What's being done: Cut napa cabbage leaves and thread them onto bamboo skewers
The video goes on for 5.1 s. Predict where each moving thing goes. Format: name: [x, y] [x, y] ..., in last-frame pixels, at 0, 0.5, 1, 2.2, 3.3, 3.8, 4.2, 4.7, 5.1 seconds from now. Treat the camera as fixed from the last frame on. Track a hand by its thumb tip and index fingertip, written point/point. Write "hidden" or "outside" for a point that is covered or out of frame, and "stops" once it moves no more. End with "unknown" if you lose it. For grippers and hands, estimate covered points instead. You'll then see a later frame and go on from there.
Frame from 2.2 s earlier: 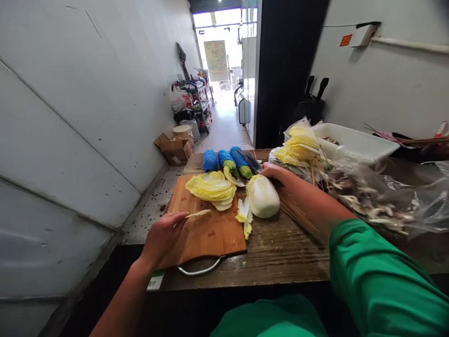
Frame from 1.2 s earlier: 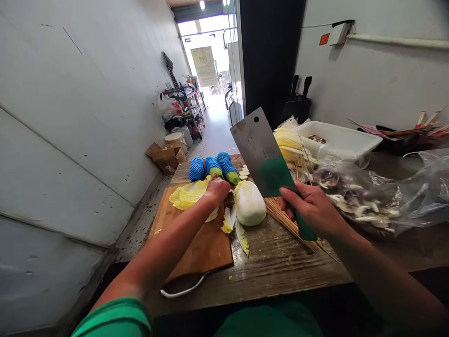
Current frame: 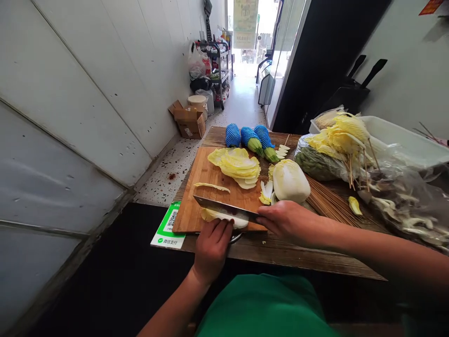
steel cleaver: [226, 208] [225, 210] [225, 210] [250, 198] [316, 197] [313, 202] [322, 205] [335, 209] [335, 211]
napa cabbage leaf: [224, 218] [223, 218] [223, 219] [232, 222] [215, 179] [219, 183] [215, 182] stops
cabbage leaf half: hidden hidden hidden [226, 209] [226, 209] [226, 209] [229, 209] [251, 207] [274, 188]
left hand: [230, 234]/[236, 222] [229, 235]/[237, 224] [230, 235]/[237, 223] [232, 233]/[239, 224] [208, 177]/[222, 174] [227, 178]/[231, 180] [224, 221]/[226, 208] [257, 223]/[259, 224] [286, 200]/[289, 195]
right hand: [258, 221]/[265, 227] [256, 220]/[265, 226] [256, 219]/[264, 225] [281, 214]/[287, 225] [342, 232]/[353, 258] [338, 236]/[347, 260] [347, 243]/[355, 267] [358, 243]/[361, 269] [357, 244]/[359, 269]

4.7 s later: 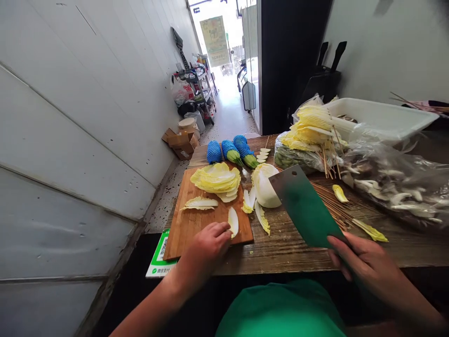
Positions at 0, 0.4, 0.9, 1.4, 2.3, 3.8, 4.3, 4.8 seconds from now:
steel cleaver: [305, 208] [308, 209] [309, 207] [301, 210] [214, 223] [196, 232] [211, 196] [219, 230]
cabbage leaf half: [233, 222] [248, 199] [252, 205] stops
napa cabbage leaf: hidden hidden [221, 171] [221, 167] [204, 253] [203, 240] [209, 256] [180, 273]
left hand: [230, 239]/[234, 239] [248, 213]/[253, 206] [250, 201]/[253, 188] [216, 163]/[216, 168] [206, 268]/[212, 258] [206, 259]/[215, 245] [197, 271]/[207, 259] [170, 281]/[175, 279]
right hand: [328, 241]/[338, 266] [331, 241]/[340, 266] [330, 236]/[338, 260] [324, 240]/[333, 265] [241, 236]/[252, 248] [223, 232]/[232, 233] [234, 216]/[243, 225] [240, 233]/[251, 238]

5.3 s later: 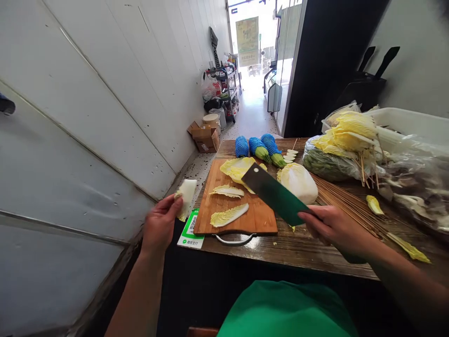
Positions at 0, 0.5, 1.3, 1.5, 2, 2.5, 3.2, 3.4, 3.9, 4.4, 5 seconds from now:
steel cleaver: [275, 195] [314, 203] [339, 208] [335, 209] [319, 208] [328, 209] [326, 211] [326, 209] [338, 210] [341, 213] [236, 204]
napa cabbage leaf: [185, 198] [219, 182] [233, 188] [233, 188] [233, 188] [233, 188] hidden hidden hidden hidden hidden
cabbage leaf half: [229, 216] [229, 216] [229, 216] [239, 210] [234, 212] [228, 185] stops
napa cabbage leaf: hidden hidden hidden hidden hidden hidden [246, 166] [246, 166] [253, 166] [254, 164] [234, 214]
left hand: [181, 200]/[179, 194] [219, 180]/[220, 178] [272, 195]/[271, 182] [242, 214]/[243, 203] [226, 218]/[232, 216] [220, 183]/[225, 181] [229, 178]/[230, 178] [232, 175]/[233, 171] [252, 166]/[251, 164] [258, 163]/[254, 166] [237, 229]/[241, 222]
right hand: [298, 215]/[314, 232] [339, 235]/[353, 261] [366, 245]/[376, 271] [362, 246]/[371, 272] [342, 242]/[351, 268] [349, 243]/[357, 270] [347, 244]/[356, 269] [346, 242]/[355, 268] [359, 240]/[365, 267] [364, 245]/[371, 272] [264, 217]/[271, 224]

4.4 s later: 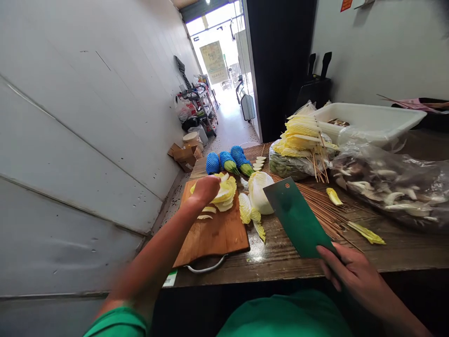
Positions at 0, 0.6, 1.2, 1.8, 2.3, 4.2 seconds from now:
steel cleaver: [297, 219] [197, 234] [199, 237] [191, 235] [205, 199] [285, 209]
napa cabbage leaf: [219, 184] [204, 241] [204, 246] [202, 245] [171, 245] [199, 213]
cabbage leaf half: hidden hidden hidden hidden [195, 236] [216, 226]
left hand: [221, 183]/[220, 185] [207, 259]/[211, 248] [206, 259]/[211, 250] [206, 258]/[211, 248] [168, 260]/[174, 247] [208, 234]/[217, 231]
right hand: [317, 250]/[329, 277] [223, 243]/[233, 247] [220, 242]/[229, 244] [212, 242]/[222, 243] [226, 221]/[238, 237] [303, 242]/[314, 266]

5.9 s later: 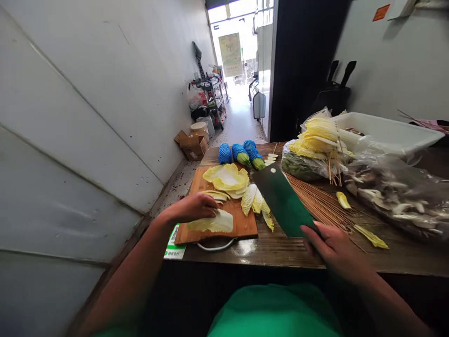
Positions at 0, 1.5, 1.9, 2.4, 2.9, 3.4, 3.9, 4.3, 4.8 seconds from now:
steel cleaver: [282, 201] [213, 221] [193, 213] [250, 188] [287, 193] [297, 193] [308, 193] [305, 193] [309, 196]
napa cabbage leaf: [212, 221] [215, 231] [214, 232] [216, 215] [224, 216] [218, 202] [254, 192] [242, 193] [232, 199]
left hand: [217, 215]/[221, 215] [218, 246]/[223, 235] [219, 246]/[224, 235] [219, 221]/[223, 213] [216, 219]/[228, 209] [218, 203]/[225, 199] [251, 196]/[256, 196] [241, 198]/[249, 196] [235, 199]/[235, 195]
right hand: [302, 230]/[312, 251] [238, 225]/[246, 227] [213, 220]/[220, 223] [270, 211]/[280, 228] [300, 220]/[307, 239] [308, 221]/[315, 240] [317, 221]/[324, 241] [314, 220]/[319, 240] [318, 225]/[324, 246]

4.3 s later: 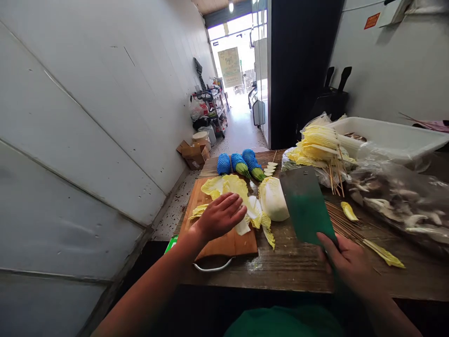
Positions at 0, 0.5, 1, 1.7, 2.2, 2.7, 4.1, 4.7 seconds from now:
steel cleaver: [307, 207] [311, 210] [316, 211] [308, 213] [306, 211] [294, 208] [224, 241] [209, 218]
napa cabbage leaf: [240, 208] [229, 215] [243, 206] [213, 210] [207, 230] stops
napa cabbage leaf: hidden hidden hidden [225, 188] [229, 187] [221, 188] [228, 255] [222, 263]
left hand: [238, 214]/[246, 212] [232, 216]/[232, 211] [252, 202]/[251, 202] [209, 219]/[205, 221] [220, 191]/[227, 189] [217, 186]/[220, 188] [221, 267]/[227, 250] [221, 272]/[225, 257]
right hand: [317, 237]/[325, 260] [322, 244]/[331, 268] [329, 244]/[337, 268] [320, 245]/[328, 270] [317, 239]/[325, 264] [307, 239]/[317, 262] [250, 242]/[260, 244] [236, 230]/[243, 233]

